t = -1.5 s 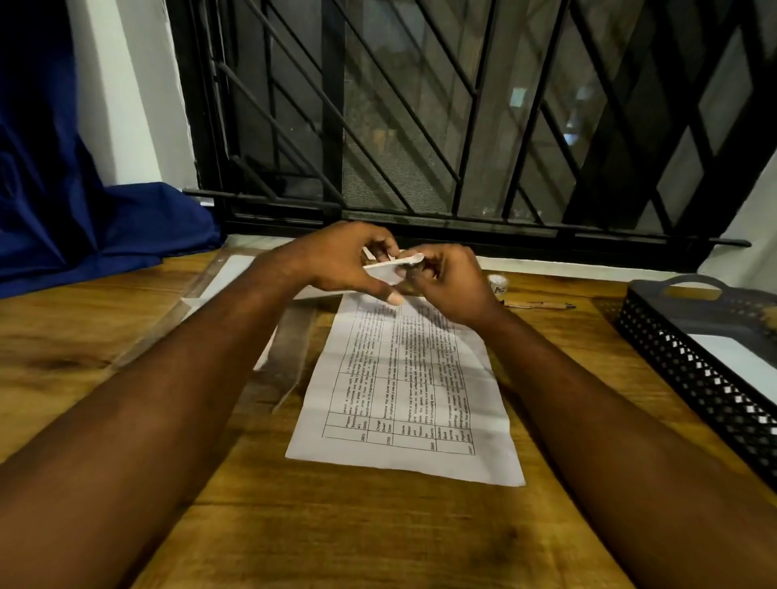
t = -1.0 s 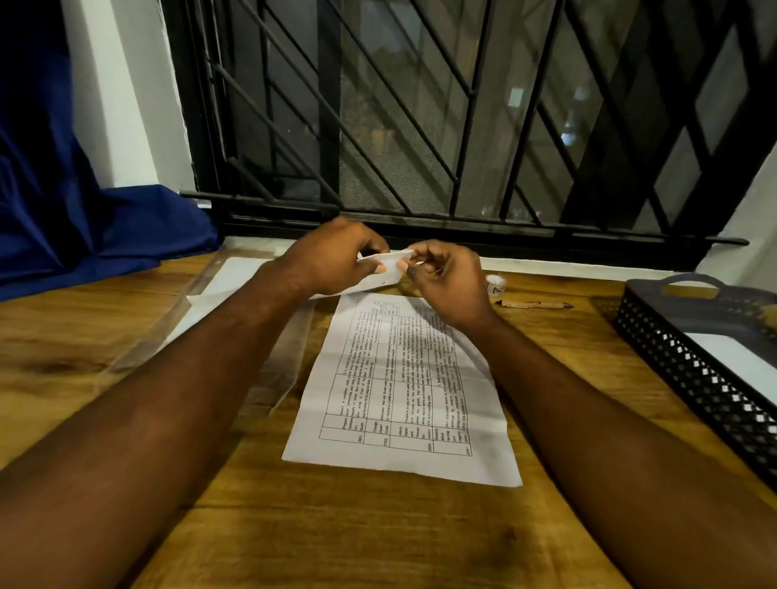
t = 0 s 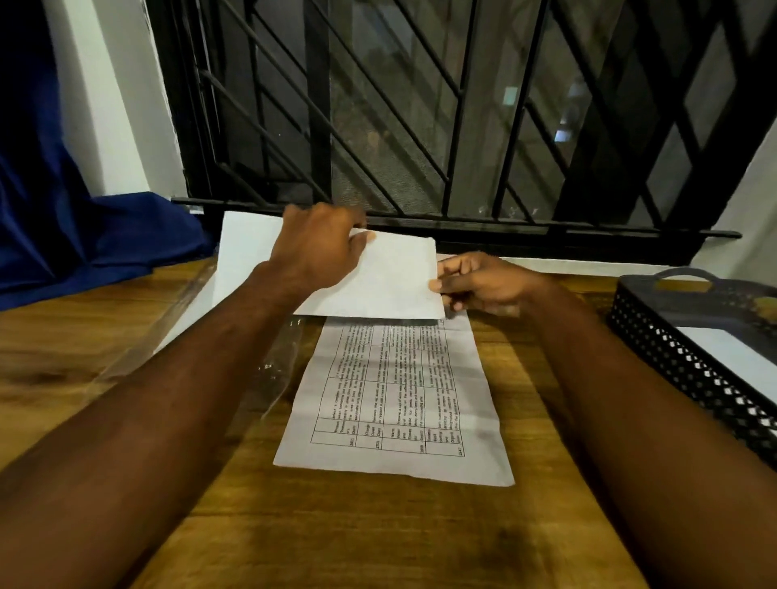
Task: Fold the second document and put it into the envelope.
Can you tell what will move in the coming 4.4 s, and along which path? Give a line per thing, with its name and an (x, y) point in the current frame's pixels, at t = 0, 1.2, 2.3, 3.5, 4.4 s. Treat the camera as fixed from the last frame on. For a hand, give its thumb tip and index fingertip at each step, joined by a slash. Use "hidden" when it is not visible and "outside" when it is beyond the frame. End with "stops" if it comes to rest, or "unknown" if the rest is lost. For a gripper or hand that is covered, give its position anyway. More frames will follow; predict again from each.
white envelope: (346, 282) (393, 341) (372, 338) stops
roll of stamps: hidden (486, 283) (393, 263) (383, 265) (377, 272)
left hand: (366, 228)/(359, 221) (413, 307)/(398, 303) (393, 280)/(388, 247) (397, 280)/(387, 257) (391, 289)/(378, 259)
right hand: (432, 289)/(422, 289) (479, 287)/(485, 280) (398, 277)/(394, 274) (400, 288)/(397, 275) (418, 246)/(418, 246)

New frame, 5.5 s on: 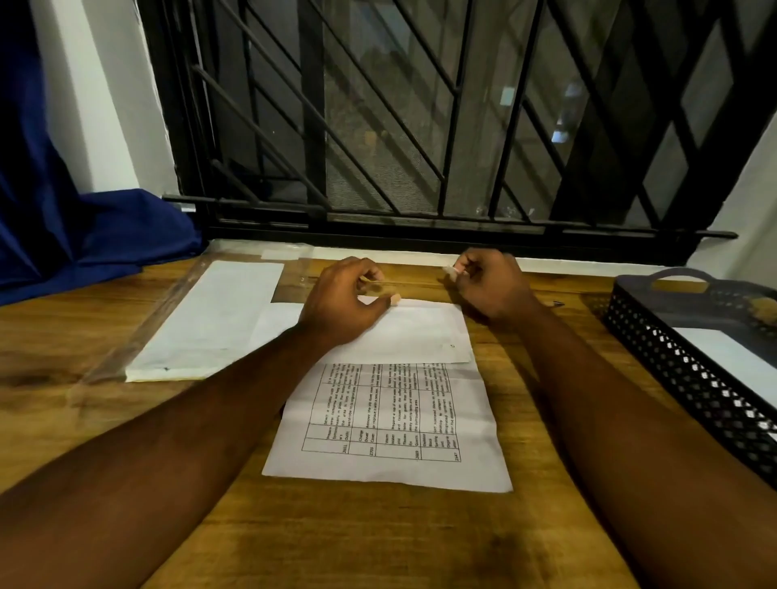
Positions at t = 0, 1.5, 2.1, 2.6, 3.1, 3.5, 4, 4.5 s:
white envelope: (370, 339) (362, 358) (332, 341) (340, 330) stops
roll of stamps: (454, 274) hidden hidden hidden hidden hidden hidden (477, 280)
postage stamp: (391, 295) (418, 273) (382, 276) (381, 274) (381, 271) (380, 268) (386, 269) (389, 275)
left hand: (399, 298)/(383, 281) (403, 325)/(396, 307) (364, 283)/(371, 287) (369, 263)/(371, 279) (378, 263)/(381, 276) (378, 262)/(382, 272) (380, 259)/(381, 267) (394, 280)/(386, 278)
right hand: (450, 273)/(452, 273) (420, 278)/(419, 277) (400, 281)/(388, 272) (392, 280)/(387, 276) (394, 280)/(389, 277) (393, 278)/(384, 267) (416, 254)/(419, 240) (392, 268)/(388, 270)

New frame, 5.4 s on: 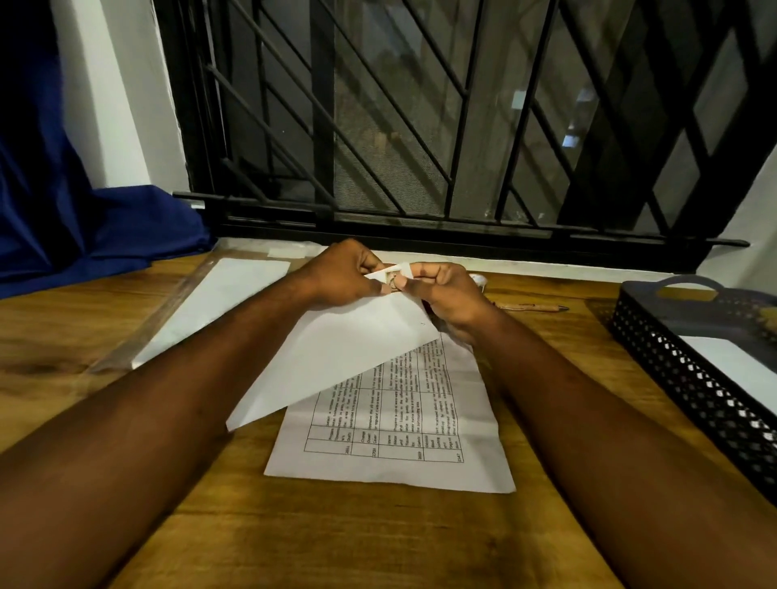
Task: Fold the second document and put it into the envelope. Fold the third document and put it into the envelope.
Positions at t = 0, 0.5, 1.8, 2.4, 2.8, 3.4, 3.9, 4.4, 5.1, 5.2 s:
white envelope: (340, 344) (343, 337) (371, 300) (404, 277) (447, 267) (716, 301) (759, 388) stops
printed document: (390, 407) (390, 407) (390, 407) (390, 407) (390, 407) (390, 407) (390, 407) (390, 407) (410, 402) (398, 399)
postage stamp: (393, 281) (395, 281) hidden hidden hidden hidden outside outside outside outside
left hand: (389, 292)/(393, 282) (391, 269)/(392, 281) (352, 271)/(366, 256) (336, 253)/(327, 239) (386, 249)/(377, 258) (632, 339)/(615, 338) (657, 391)/(618, 367) (664, 392)/(623, 367) (429, 324)/(411, 307) (408, 332)/(391, 307)
right hand: (396, 283)/(392, 276) (398, 302)/(393, 279) (414, 251)/(419, 232) (434, 248)/(437, 254) (485, 246)/(485, 262) outside outside outside (453, 324)/(465, 322) (431, 332)/(440, 316)

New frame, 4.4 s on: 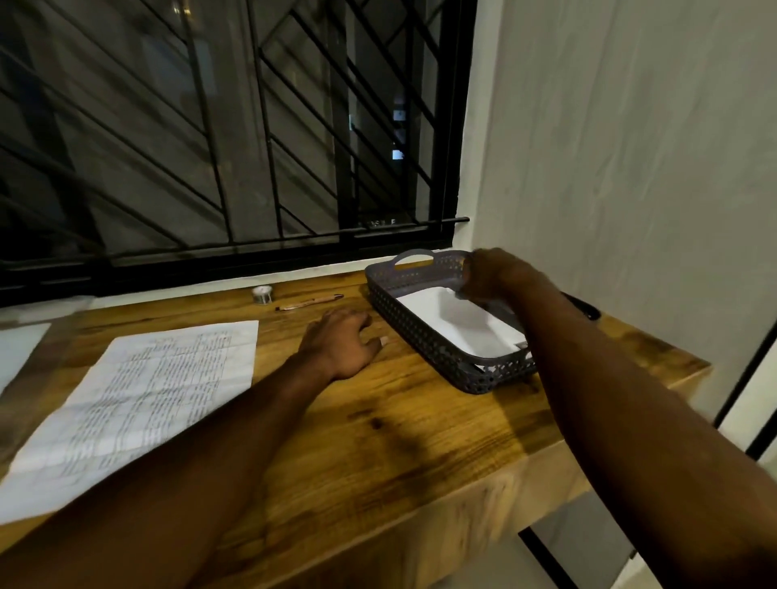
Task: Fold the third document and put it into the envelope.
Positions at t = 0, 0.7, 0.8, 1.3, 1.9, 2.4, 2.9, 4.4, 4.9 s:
printed document: (140, 395) (147, 411) (143, 414) (144, 402) (140, 392) (143, 373) (148, 379) (122, 346) (128, 352)
left hand: (387, 336)/(370, 328) (199, 342)/(184, 332) (180, 355)/(167, 338) (167, 352)/(150, 318) (158, 348)/(139, 326) (128, 330)/(140, 326) (154, 340)/(167, 331) (126, 320)/(122, 311) (139, 355)/(145, 347)
right hand: (458, 295)/(466, 275) (221, 335)/(240, 331) (206, 348)/(221, 333) (203, 329)/(208, 317) (210, 319)/(215, 313) (213, 326)/(209, 313) (177, 339)/(180, 318) (203, 317)/(196, 296) (187, 335)/(190, 326)

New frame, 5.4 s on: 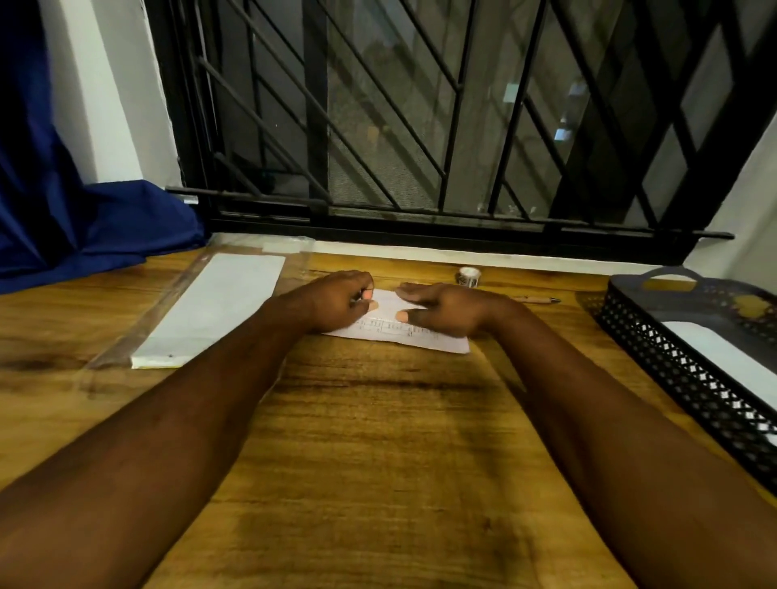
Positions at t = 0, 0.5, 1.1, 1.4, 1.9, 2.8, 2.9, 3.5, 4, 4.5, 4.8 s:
printed document: (387, 321) (395, 316) (395, 298) (381, 298) (388, 296) (381, 307) (364, 309) (323, 388) stops
white envelope with yellow strip: (214, 307) (214, 307) (214, 307) (214, 307) (214, 307) (214, 307) (214, 307) (214, 307) (214, 307) (206, 313) (184, 331)
clear plastic sleeve: (209, 312) (209, 312) (209, 312) (209, 312) (209, 312) (209, 312) (209, 312) (236, 338) (217, 333) (218, 324) (201, 334)
left hand: (374, 304)/(373, 297) (368, 317)/(372, 285) (360, 303)/(372, 295) (374, 295)/(378, 292) (377, 302)/(371, 277) (370, 288)/(354, 256) (361, 292)/(351, 271) (206, 400)/(247, 323) (187, 326)/(205, 318) (193, 316)/(209, 303) (195, 321)/(209, 316)
right hand: (400, 314)/(399, 288) (422, 323)/(424, 276) (419, 316)/(422, 299) (387, 309)/(386, 288) (392, 302)/(394, 281) (401, 304)/(405, 286) (386, 311)/(388, 290) (285, 338)/(285, 312) (210, 349)/(215, 330) (234, 351)/(241, 330) (198, 353)/(197, 338)

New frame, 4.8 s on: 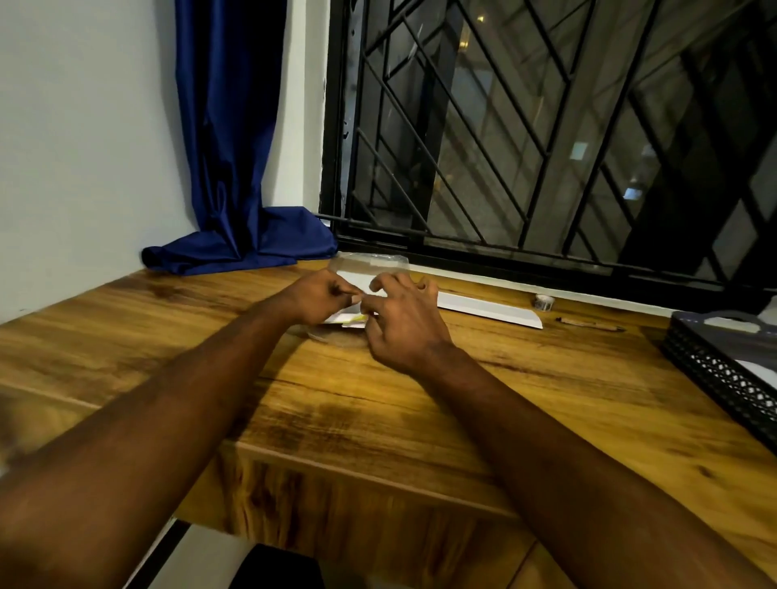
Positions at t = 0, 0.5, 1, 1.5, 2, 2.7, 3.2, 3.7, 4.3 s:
white envelope with yellow strip: (353, 304) (351, 298) (352, 291) (404, 244) (457, 239) (476, 284) (478, 299) (467, 301) (471, 302)
clear plastic sleeve: (348, 313) (350, 312) (353, 312) (379, 305) (389, 314) (360, 293) stops
left hand: (359, 299)/(363, 299) (335, 291)/(349, 293) (341, 309)/(334, 287) (337, 303)/(337, 300) (380, 333)/(368, 291) (489, 330)/(485, 244) (480, 328)/(487, 262) (470, 326)/(479, 267) (490, 329)/(488, 271)
right hand: (368, 316)/(363, 308) (386, 292)/(378, 283) (386, 271)/(378, 262) (478, 195)/(466, 195) (544, 263)/(534, 253) (514, 306)/(503, 300) (502, 270)/(506, 283) (501, 286)/(502, 284) (498, 309)/(502, 289)

